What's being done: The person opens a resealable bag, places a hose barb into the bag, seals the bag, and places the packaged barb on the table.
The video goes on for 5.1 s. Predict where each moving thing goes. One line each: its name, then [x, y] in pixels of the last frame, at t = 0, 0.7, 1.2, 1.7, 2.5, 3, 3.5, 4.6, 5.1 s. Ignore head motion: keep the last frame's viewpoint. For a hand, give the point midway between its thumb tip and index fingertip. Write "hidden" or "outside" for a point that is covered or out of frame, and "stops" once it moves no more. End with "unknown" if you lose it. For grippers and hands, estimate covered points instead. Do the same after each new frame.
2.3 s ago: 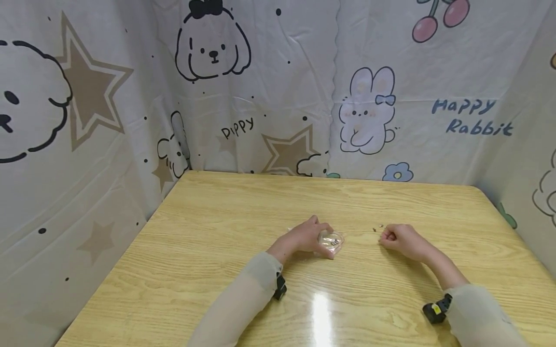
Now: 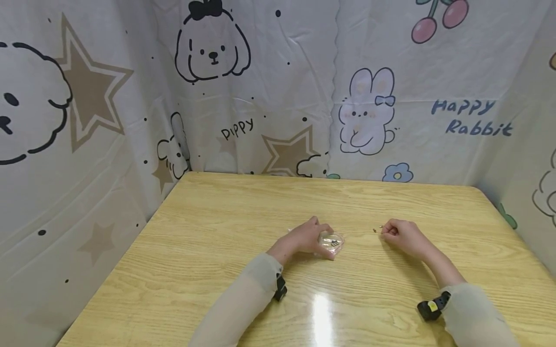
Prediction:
tiny metal hose barb: hidden [385, 238] [383, 237] [382, 236] [376, 236] [355, 236] [335, 242] hidden hidden
right hand: [379, 234] [384, 239] [382, 235] [381, 233] [375, 234] [355, 235] [335, 241] [374, 233] [380, 236]

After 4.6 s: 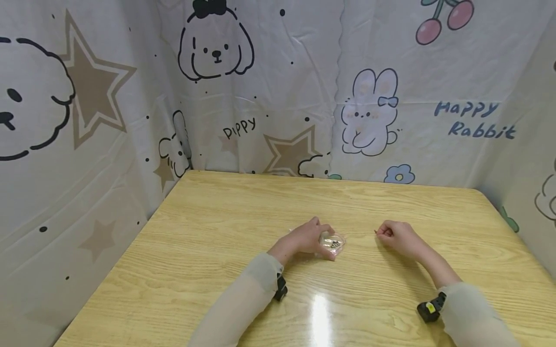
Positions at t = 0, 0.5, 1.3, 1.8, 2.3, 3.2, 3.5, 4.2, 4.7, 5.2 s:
tiny metal hose barb: hidden [382, 238] [380, 238] [370, 237] [350, 237] hidden hidden hidden hidden hidden
right hand: [375, 235] [381, 237] [379, 237] [367, 236] [350, 235] [345, 233] [362, 228] [375, 230] [371, 230] [369, 233]

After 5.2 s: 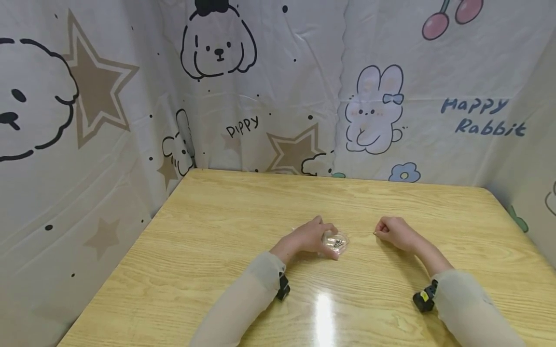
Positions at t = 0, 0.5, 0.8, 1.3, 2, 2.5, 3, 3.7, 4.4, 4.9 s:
tiny metal hose barb: [374, 233] [363, 233] [352, 235] [338, 241] hidden hidden hidden hidden hidden hidden
tiny metal hose barb: [393, 229] [393, 229] [393, 229] [393, 229] [393, 229] [393, 229] [391, 228] [390, 231] [364, 232] [345, 238]
right hand: [373, 232] [363, 231] [352, 233] [338, 239] [371, 230] [392, 230] [388, 228] [389, 231] [364, 231] [345, 238]

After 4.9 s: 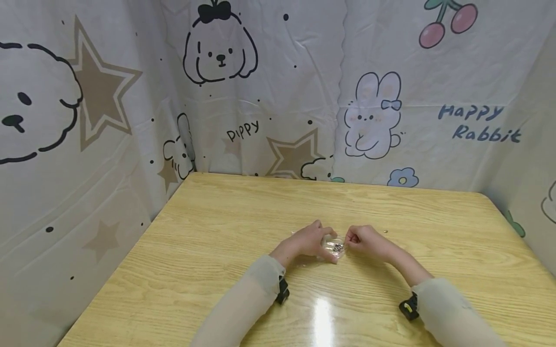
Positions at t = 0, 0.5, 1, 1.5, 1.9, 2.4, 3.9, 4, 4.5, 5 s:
tiny metal hose barb: [386, 231] [386, 231] [386, 231] [386, 231] [385, 230] [382, 232] [344, 241] [342, 242] hidden hidden
right hand: [344, 242] [344, 241] [374, 231] [385, 233] [384, 231] [381, 231] [344, 241] [341, 243] [340, 244] [340, 251]

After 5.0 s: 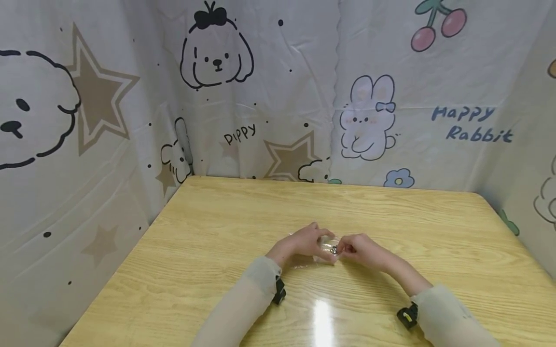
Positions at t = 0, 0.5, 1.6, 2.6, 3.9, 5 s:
left hand: [333, 245] [330, 235] [326, 235] [325, 230] [327, 227] [321, 223]
right hand: [337, 252] [332, 257] [341, 256] [349, 247] [346, 238] [349, 238]

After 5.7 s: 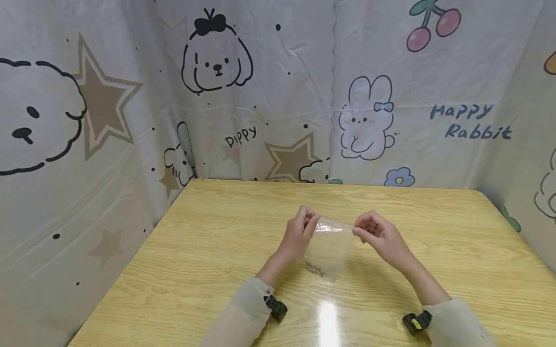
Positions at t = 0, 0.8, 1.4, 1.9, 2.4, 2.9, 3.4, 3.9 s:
left hand: [316, 217] [319, 220] [318, 219] [320, 220] [322, 221] [323, 223] [326, 226] [327, 227]
right hand: [353, 227] [353, 222] [351, 223] [345, 223] [341, 225] [337, 226] [332, 227] [330, 229]

